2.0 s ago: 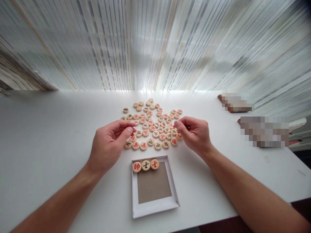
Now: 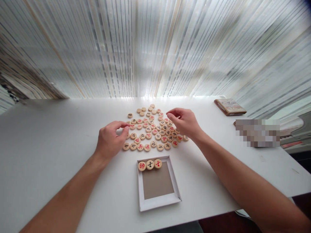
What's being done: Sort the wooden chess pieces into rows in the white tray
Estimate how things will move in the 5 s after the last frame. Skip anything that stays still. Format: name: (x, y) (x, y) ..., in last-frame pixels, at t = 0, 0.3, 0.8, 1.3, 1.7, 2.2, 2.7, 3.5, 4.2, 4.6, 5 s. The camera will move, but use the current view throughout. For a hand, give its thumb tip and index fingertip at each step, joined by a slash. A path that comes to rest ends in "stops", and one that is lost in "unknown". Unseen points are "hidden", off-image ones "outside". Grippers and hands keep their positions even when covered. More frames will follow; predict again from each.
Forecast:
left hand: (128, 127)/(130, 128) (129, 128)/(131, 129) (131, 129)/(134, 130) (131, 129)/(134, 130) (131, 130)/(134, 130) (125, 126)/(127, 123) (125, 127)/(127, 125) (122, 126)/(124, 123) (131, 115)/(129, 113) (131, 115)/(131, 114) (135, 121)/(136, 116)
right hand: (167, 114)/(166, 117) (156, 110)/(153, 109) (153, 114)/(154, 118) (157, 113)/(155, 116) (157, 113)/(155, 116) (175, 121)/(174, 124) (181, 119)/(181, 124) (180, 120)/(181, 127) (173, 130)/(179, 139) stops

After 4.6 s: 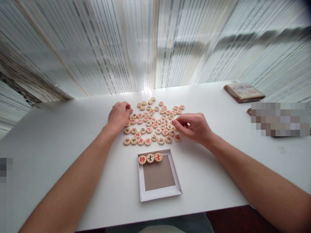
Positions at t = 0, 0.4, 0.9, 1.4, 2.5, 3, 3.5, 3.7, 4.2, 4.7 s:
wooden chess piece with black character: (131, 110) (130, 115) (160, 138) (159, 145) (165, 149) (163, 148) (162, 149) (163, 148) (160, 146) (157, 141)
left hand: (132, 109)/(132, 108) (133, 115)/(134, 110) (166, 146)/(162, 135) (161, 148)/(162, 140) (161, 156)/(166, 148) (160, 154)/(165, 145) (160, 153)/(166, 145) (159, 154)/(165, 146) (159, 152)/(163, 143) (153, 148)/(156, 141)
right hand: (173, 121)/(181, 131) (173, 123)/(181, 133) (161, 139)/(166, 147) (160, 143)/(167, 154) (153, 158)/(170, 163) (157, 150)/(168, 160) (159, 146)/(170, 160) (155, 152)/(167, 161) (158, 151)/(167, 158) (161, 146)/(157, 146)

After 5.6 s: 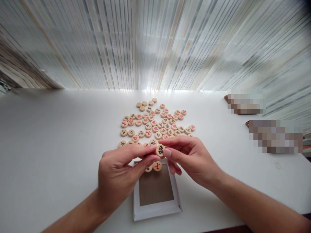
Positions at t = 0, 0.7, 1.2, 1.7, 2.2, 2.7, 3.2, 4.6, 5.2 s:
wooden chess piece with black character: (161, 150) (160, 150) (160, 152) (162, 151) (163, 154) (164, 158) (165, 158) (164, 153) (168, 169)
left hand: (156, 156)/(160, 149) (155, 154)/(156, 148) (156, 155)/(163, 149) (161, 158)/(164, 144) (163, 163)/(171, 153) (162, 163)/(168, 152) (163, 165)/(169, 153) (155, 145)/(155, 145) (148, 140)/(149, 144)
right hand: (162, 153)/(159, 146) (166, 149)/(163, 148) (163, 158)/(157, 153) (162, 158)/(160, 149) (160, 164)/(170, 157) (163, 172)/(166, 158) (162, 169)/(169, 158) (165, 159)/(163, 154) (171, 172)/(170, 171)

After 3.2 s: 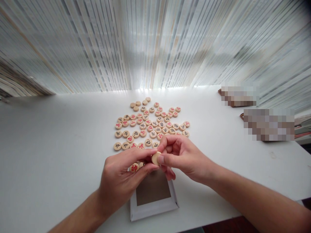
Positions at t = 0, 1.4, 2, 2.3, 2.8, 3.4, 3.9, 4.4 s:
wooden chess piece with black character: (157, 158) (156, 153) (164, 167) (163, 167) (163, 164) stops
left hand: (156, 165)/(161, 153) (146, 145)/(147, 146) (140, 141)/(142, 145) stops
right hand: (153, 169)/(161, 157) (158, 158)/(155, 154) (167, 170)/(165, 169) (167, 169)/(164, 166) (166, 166)/(170, 167) (166, 167)/(168, 167) (166, 166)/(168, 167) (161, 169)/(164, 167)

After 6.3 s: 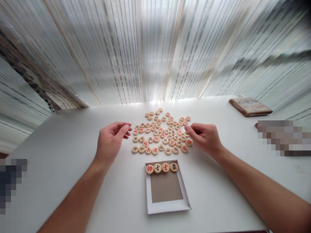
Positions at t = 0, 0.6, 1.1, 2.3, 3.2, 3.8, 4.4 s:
wooden chess piece with black character: (176, 137) (176, 137) (176, 137) (178, 133) (176, 132) (147, 148) (154, 152)
left hand: (129, 125)/(131, 126) (136, 136)/(137, 137) (139, 137)/(138, 139) (140, 138)/(139, 140) (143, 138)/(143, 141) (152, 149)/(154, 148) (158, 150)/(160, 152)
right hand: (186, 127)/(199, 139) (191, 120)/(194, 130) (191, 120)/(193, 129) (174, 132)/(173, 132) (175, 133)/(175, 128) (148, 152)/(150, 145) (155, 153)/(156, 149)

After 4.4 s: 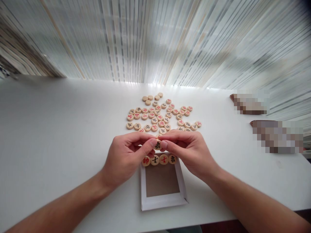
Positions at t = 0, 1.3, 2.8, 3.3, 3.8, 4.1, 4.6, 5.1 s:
wooden chess piece with black character: (158, 144) (159, 144) (161, 144) (165, 147) stops
left hand: (160, 141)/(160, 143) (163, 147)/(161, 142) (163, 151)/(161, 139) (162, 152)/(169, 144) (160, 153)/(163, 139) (162, 151)/(168, 140) (162, 152)/(171, 142) (158, 153)/(169, 140)
right hand: (159, 146)/(158, 140) (158, 150)/(157, 140) (158, 157)/(153, 135) (157, 154)/(152, 143) (161, 147)/(151, 141) (159, 160)/(151, 140) (158, 154)/(150, 145) (162, 158)/(151, 143)

